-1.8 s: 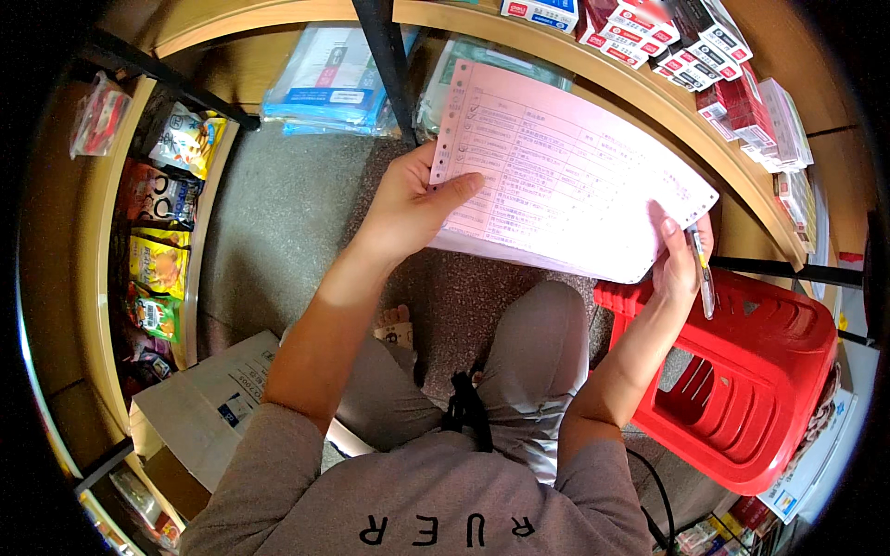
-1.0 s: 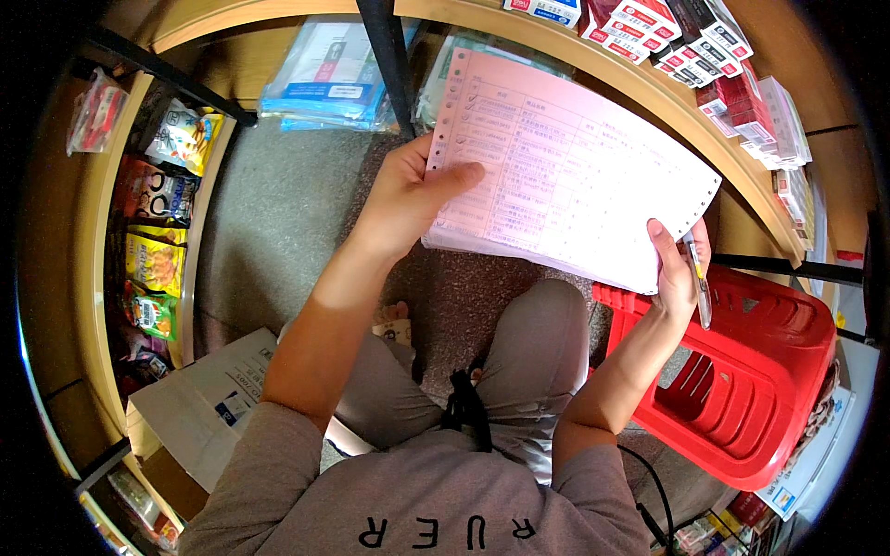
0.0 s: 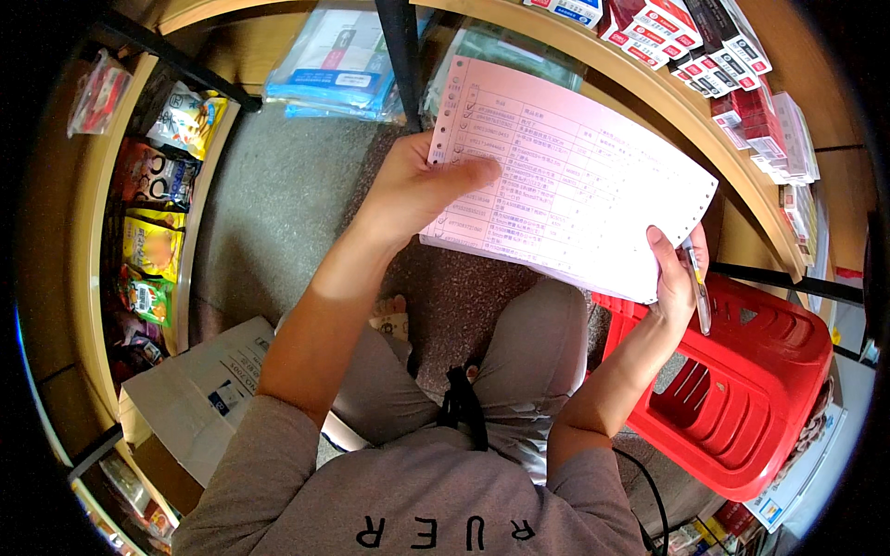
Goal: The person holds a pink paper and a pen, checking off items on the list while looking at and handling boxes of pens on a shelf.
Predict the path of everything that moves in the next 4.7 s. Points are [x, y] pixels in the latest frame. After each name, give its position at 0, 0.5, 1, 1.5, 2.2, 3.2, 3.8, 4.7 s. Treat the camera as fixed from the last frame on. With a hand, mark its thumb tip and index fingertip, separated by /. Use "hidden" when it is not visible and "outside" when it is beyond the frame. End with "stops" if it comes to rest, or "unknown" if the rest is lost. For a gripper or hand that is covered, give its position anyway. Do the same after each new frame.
pink paper checklist: [567, 178] [565, 181] [566, 184] [563, 188] [566, 189] [562, 192] [567, 196] [573, 196]
white pen: [698, 288] [698, 292] [700, 295] [702, 298] [709, 305] [752, 240] [745, 62] [836, 197]
black-and-white gel pen box: [734, 31] [734, 31] [734, 31] [734, 31] [734, 31] [734, 31] outside [790, 59]
right hand: [654, 229]/[668, 201] [655, 235]/[672, 203] [657, 240]/[671, 206] [664, 243]/[668, 213] [693, 237]/[677, 213] [762, 184]/[758, 171] [717, 33]/[765, 63] [819, 154]/[824, 143]

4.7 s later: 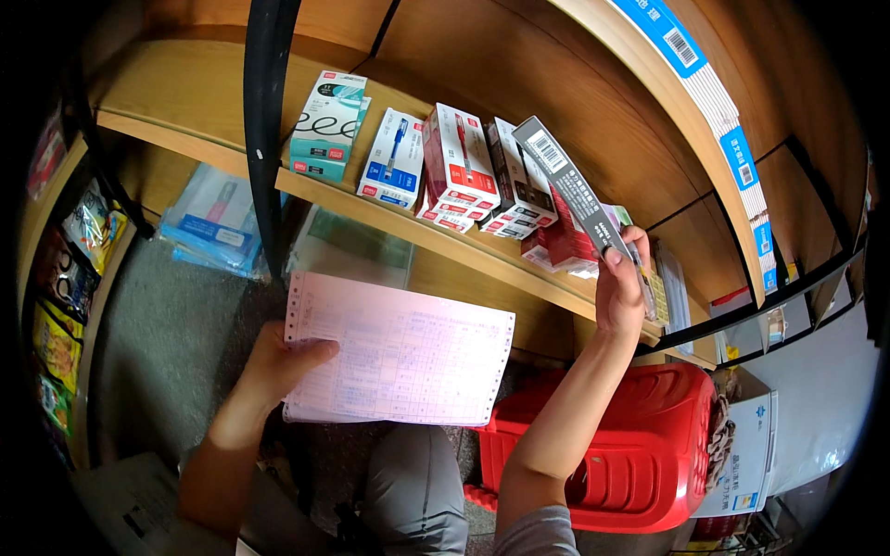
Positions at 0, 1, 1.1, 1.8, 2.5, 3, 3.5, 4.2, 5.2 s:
pink paper checklist: [398, 352] [375, 329] [373, 326] [383, 324] [383, 333] [396, 333] [393, 338] [390, 334] [397, 334]
white pen: [641, 278] [589, 210] [581, 204] [562, 205] [609, 280] [619, 403] [590, 407] [601, 431] [595, 430]
black-and-white gel pen box: [573, 192] [522, 157] [516, 156] [522, 160] [597, 215] [527, 350] [493, 363] [496, 387] [499, 389]
left hand: [332, 350]/[337, 334] [326, 334]/[329, 320] [326, 333]/[329, 320] [327, 325]/[331, 315] [312, 324]/[319, 317] [330, 325]/[335, 313] [341, 334]/[347, 321] [340, 331]/[347, 320] [357, 333]/[361, 317]
right hand: [614, 254]/[625, 239] [551, 184]/[589, 199] [540, 179]/[582, 197] [519, 186]/[578, 194] [634, 273]/[629, 258] [600, 371]/[583, 354] [562, 382]/[551, 366] [575, 413]/[567, 379] [568, 413]/[569, 382]

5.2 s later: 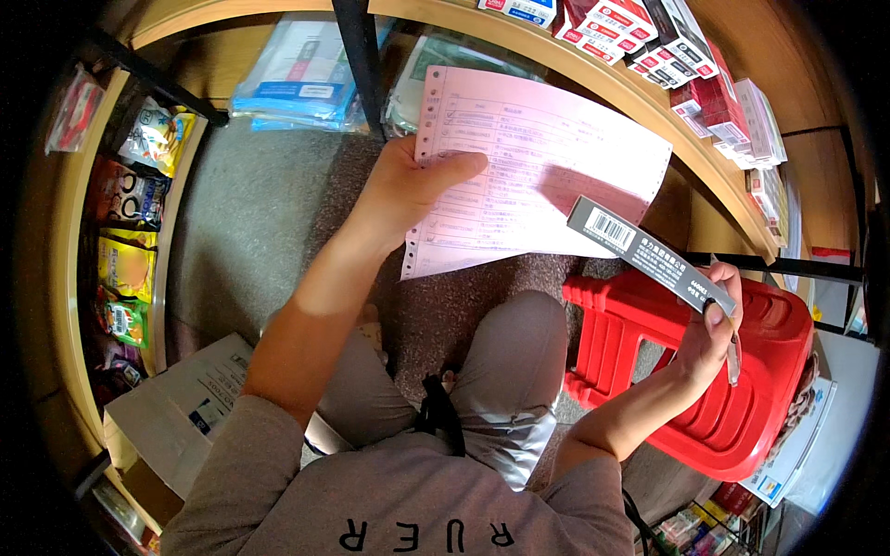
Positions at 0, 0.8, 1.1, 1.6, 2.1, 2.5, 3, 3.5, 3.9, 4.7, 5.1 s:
pink paper checklist: [531, 170] [532, 175] [533, 180] [535, 187] [528, 192] [532, 189] [553, 192] [536, 189] [537, 182] [527, 189] [522, 189]
white pen: [731, 341] [731, 340] [732, 344] [732, 343] [719, 350] [731, 350] [781, 185] [697, 53] [726, 41] [696, 121] [659, 126]
black-and-white gel pen box: [651, 257] [649, 256] [650, 259] [656, 263] [695, 230] [725, 224] [773, 68] outside [701, 7] [716, 25] [716, 25]
left hand: [480, 164]/[484, 148] [474, 162]/[481, 148] [475, 165]/[482, 150] [469, 159]/[477, 148] [472, 163]/[477, 150] [470, 162]/[475, 150] [477, 169]/[486, 153] [466, 166]/[473, 152] [459, 164]/[464, 146] [457, 170]/[462, 155] [455, 172]/[461, 159]
right hand: [713, 309]/[712, 271] [711, 308]/[711, 272] [710, 308]/[711, 275] [709, 310]/[715, 278] [674, 310]/[740, 297] [696, 303]/[757, 305] [764, 113]/[789, 154] [662, 30]/[719, 55] [691, 27]/[741, 44] [706, 89]/[722, 101] [655, 93]/[683, 102]

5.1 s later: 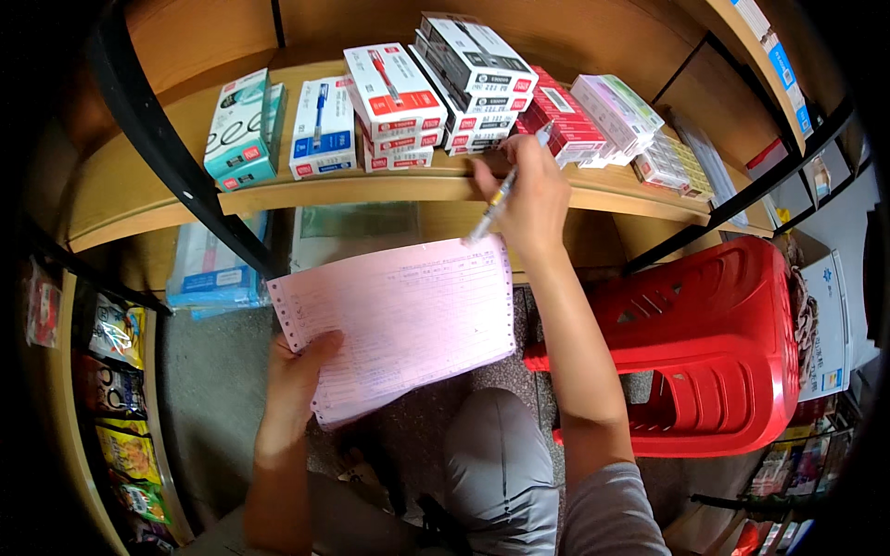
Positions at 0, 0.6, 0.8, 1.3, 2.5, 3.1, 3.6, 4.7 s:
pink paper checklist: [398, 324] [395, 331] [400, 330] [389, 323] [417, 326] [424, 323] [431, 333] [436, 341]
white pen: [502, 193] [482, 180] [468, 193] [592, 292] [577, 344] [584, 351] [593, 356] [602, 357]
left hand: [333, 336]/[335, 321] [334, 348]/[337, 334] [336, 342]/[339, 329] [335, 334]/[339, 319] [347, 338]/[353, 325] [357, 340]/[362, 326] [363, 344]/[366, 326] [366, 342]/[373, 327]
right hand: [484, 163]/[513, 154] [485, 138]/[509, 143] [477, 151]/[494, 156] [548, 242]/[554, 232] [510, 316]/[519, 283] [520, 319]/[529, 286] [529, 321]/[537, 288] [537, 326]/[544, 290]

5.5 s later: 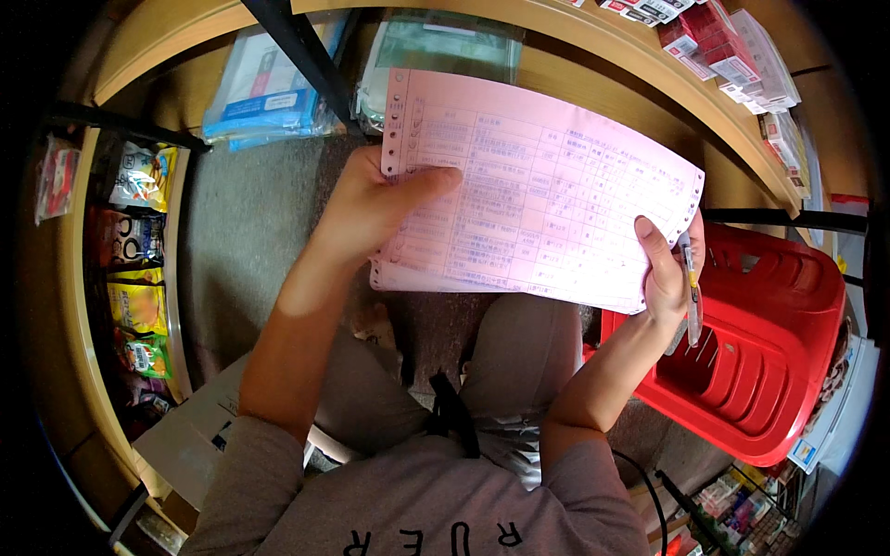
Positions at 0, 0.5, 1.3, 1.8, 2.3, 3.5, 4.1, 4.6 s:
pink paper checklist: [535, 192] [537, 191] [541, 169] [521, 144] [520, 159] [519, 160] [526, 153] [502, 135]
white pen: [690, 292] [732, 269] [793, 228] outside [717, 86] [729, 81] [741, 89] [747, 263]
black-and-white gel pen box: hidden hidden outside outside outside outside outside [699, 95]
left hand: [448, 177]/[457, 165] [451, 182]/[458, 161] [444, 152]/[456, 132] [423, 139]/[438, 116] [414, 136]/[423, 119] [424, 136]/[434, 122] [430, 139]/[434, 111] [427, 134]/[435, 113]

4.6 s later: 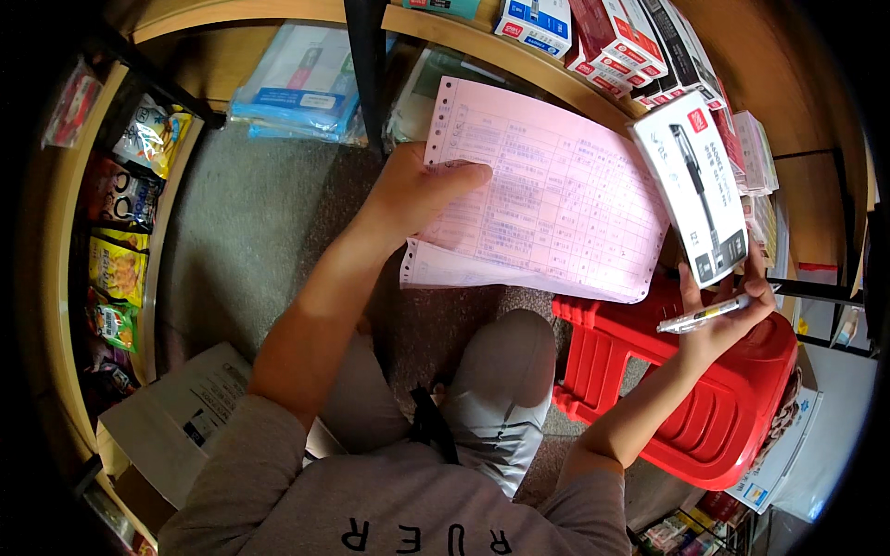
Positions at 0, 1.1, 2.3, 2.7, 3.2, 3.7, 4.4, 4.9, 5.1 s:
pink paper checklist: [540, 192] [536, 199] [548, 212] [543, 215] [542, 213] [548, 206] stops
white pen: [708, 313] [688, 331] [692, 345] [693, 346] [692, 344] [703, 343] stops
black-and-white gel pen box: [693, 188] [656, 217] [661, 230] [659, 231] [659, 229] [675, 225] [687, 211] [685, 214] [688, 219]
left hand: [483, 178]/[486, 159] [491, 178]/[493, 160] [494, 186]/[498, 168] [491, 185]/[497, 169] [495, 186]/[498, 165] [499, 185]/[502, 170] [494, 181]/[499, 166] [495, 181]/[501, 166] [493, 190]/[496, 178]
right hand: [688, 267]/[747, 280] [665, 290]/[723, 296] [667, 308]/[728, 310] [669, 307]/[730, 312] [669, 306]/[730, 308] [678, 303]/[739, 306] [685, 289]/[744, 296] [685, 293]/[743, 299] [684, 298]/[738, 303]

